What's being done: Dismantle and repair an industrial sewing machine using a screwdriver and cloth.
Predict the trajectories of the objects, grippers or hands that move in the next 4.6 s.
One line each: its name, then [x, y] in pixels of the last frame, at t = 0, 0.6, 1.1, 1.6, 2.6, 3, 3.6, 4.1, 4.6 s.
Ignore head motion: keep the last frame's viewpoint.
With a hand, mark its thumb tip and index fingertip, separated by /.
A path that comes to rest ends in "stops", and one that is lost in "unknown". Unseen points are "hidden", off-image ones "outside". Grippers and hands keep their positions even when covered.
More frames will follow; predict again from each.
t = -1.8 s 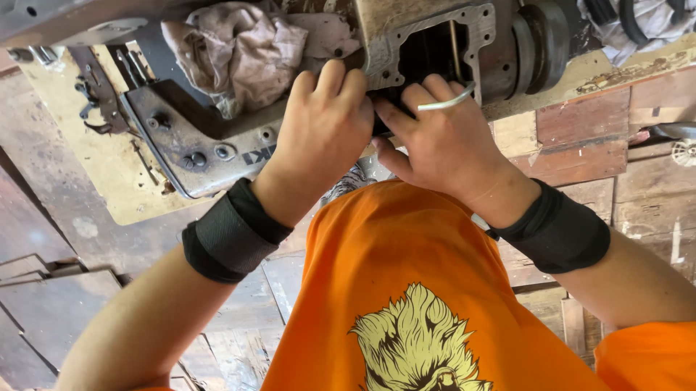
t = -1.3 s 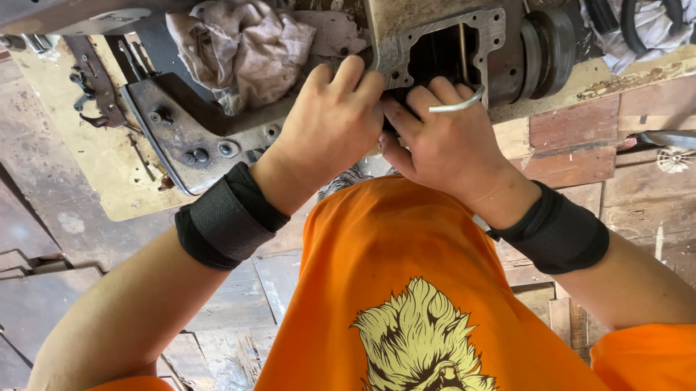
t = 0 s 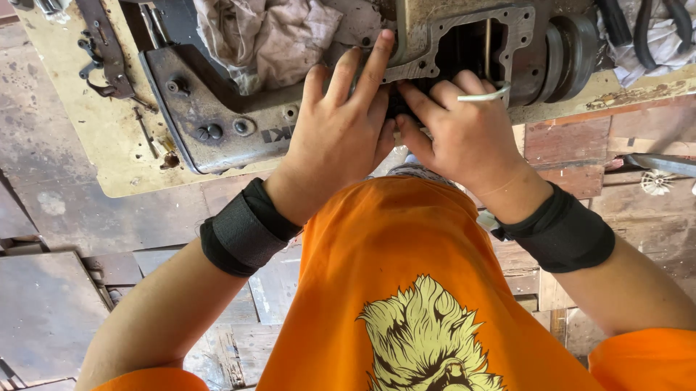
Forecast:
left hand: [393, 124]/[371, 97] [392, 127]/[375, 88] [387, 131]/[370, 90] stops

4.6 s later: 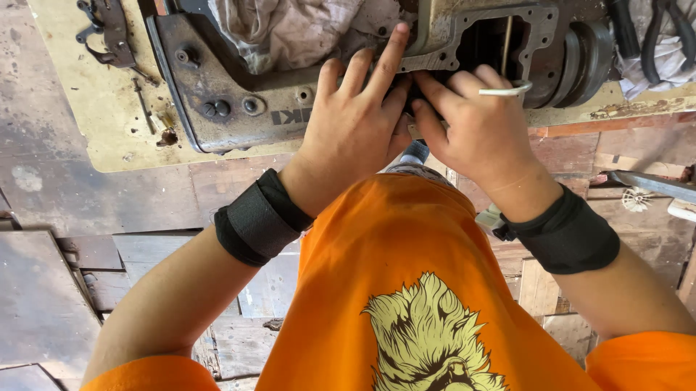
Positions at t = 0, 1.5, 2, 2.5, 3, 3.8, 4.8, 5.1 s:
right hand: [419, 102]/[420, 78] [430, 94]/[427, 80] [429, 95]/[426, 79] [429, 95]/[426, 81] [430, 96]/[427, 82] [419, 110]/[426, 77] [496, 144]/[497, 115] [442, 139]/[442, 91]

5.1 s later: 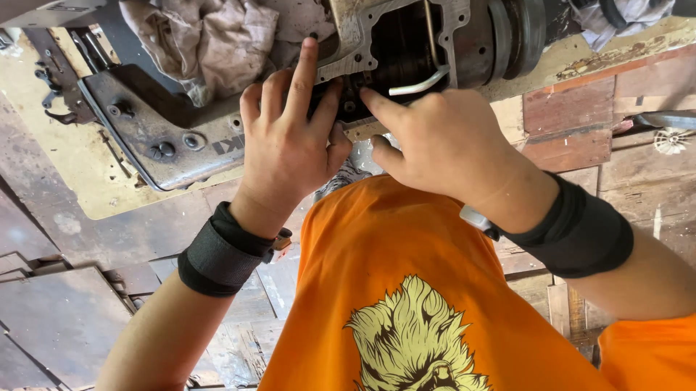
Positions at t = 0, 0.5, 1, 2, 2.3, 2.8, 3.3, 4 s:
right hand: [376, 145]/[367, 95] [359, 143]/[347, 91] [365, 136]/[348, 89] [377, 129]/[357, 86] [378, 123]/[352, 81] [380, 124]/[351, 80] [379, 124]/[349, 86] [387, 123]/[355, 77]

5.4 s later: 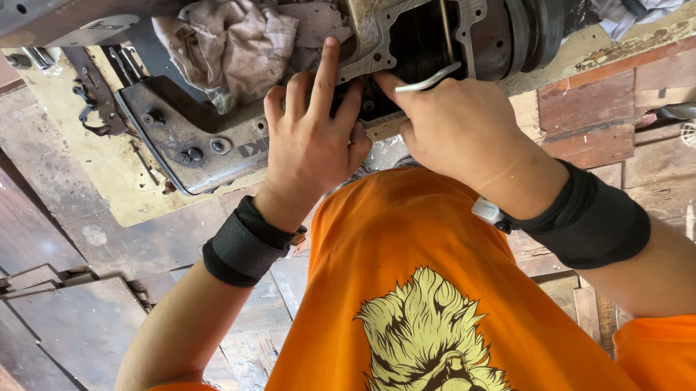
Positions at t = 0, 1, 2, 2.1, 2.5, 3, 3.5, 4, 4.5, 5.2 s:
black-handled screwdriver: hidden outside [605, 59] [565, 66] [389, 96] [379, 90] [372, 92] [366, 93] [357, 93] [367, 99]
right hand: [409, 121]/[379, 76] outside [683, 64]/[677, 42] unknown

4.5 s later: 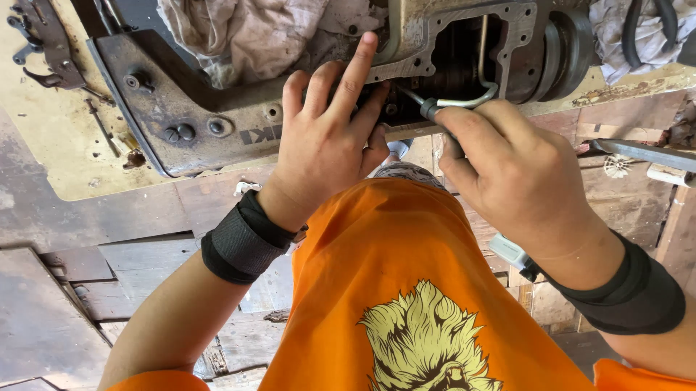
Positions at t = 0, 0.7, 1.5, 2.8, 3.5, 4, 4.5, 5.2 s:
black-handled screwdriver: [435, 113] [438, 118] [446, 120] [448, 114] [425, 109] stops
left hand: [372, 132]/[375, 91] [377, 134]/[381, 94] [376, 138]/[383, 93] [374, 148]/[378, 103] stops
right hand: [448, 144]/[445, 116] [447, 145]/[450, 120] [451, 138]/[459, 116] [456, 141]/[460, 114] [441, 129]/[437, 107] [436, 122]/[435, 103] [440, 125]/[440, 104] [437, 131]/[435, 110]

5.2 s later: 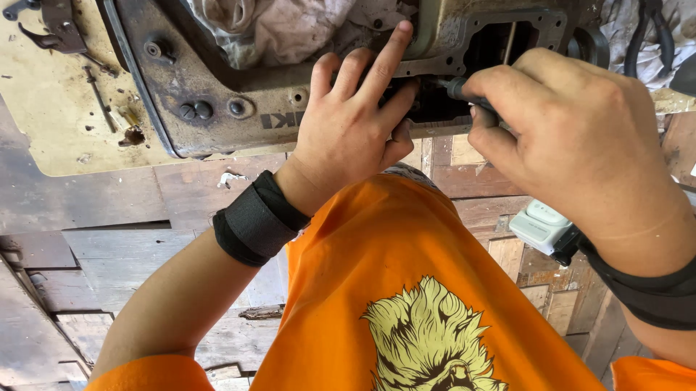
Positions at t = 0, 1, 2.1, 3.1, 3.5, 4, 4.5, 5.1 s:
black-handled screwdriver: [463, 90] [464, 88] [461, 88] [465, 86] [456, 90] [463, 92] [460, 91] [460, 77]
left hand: [395, 134]/[403, 90] [396, 136]/[404, 91] [396, 130]/[403, 89] [395, 129]/[403, 87] [395, 131]/[402, 88] [397, 130]/[392, 92] stops
right hand: [475, 114]/[478, 91] [472, 107]/[490, 80] [473, 109]/[488, 81] [467, 109]/[500, 80] [477, 109]/[480, 96] [478, 118]/[479, 92] [455, 118]/[488, 73] [479, 104]/[510, 79]

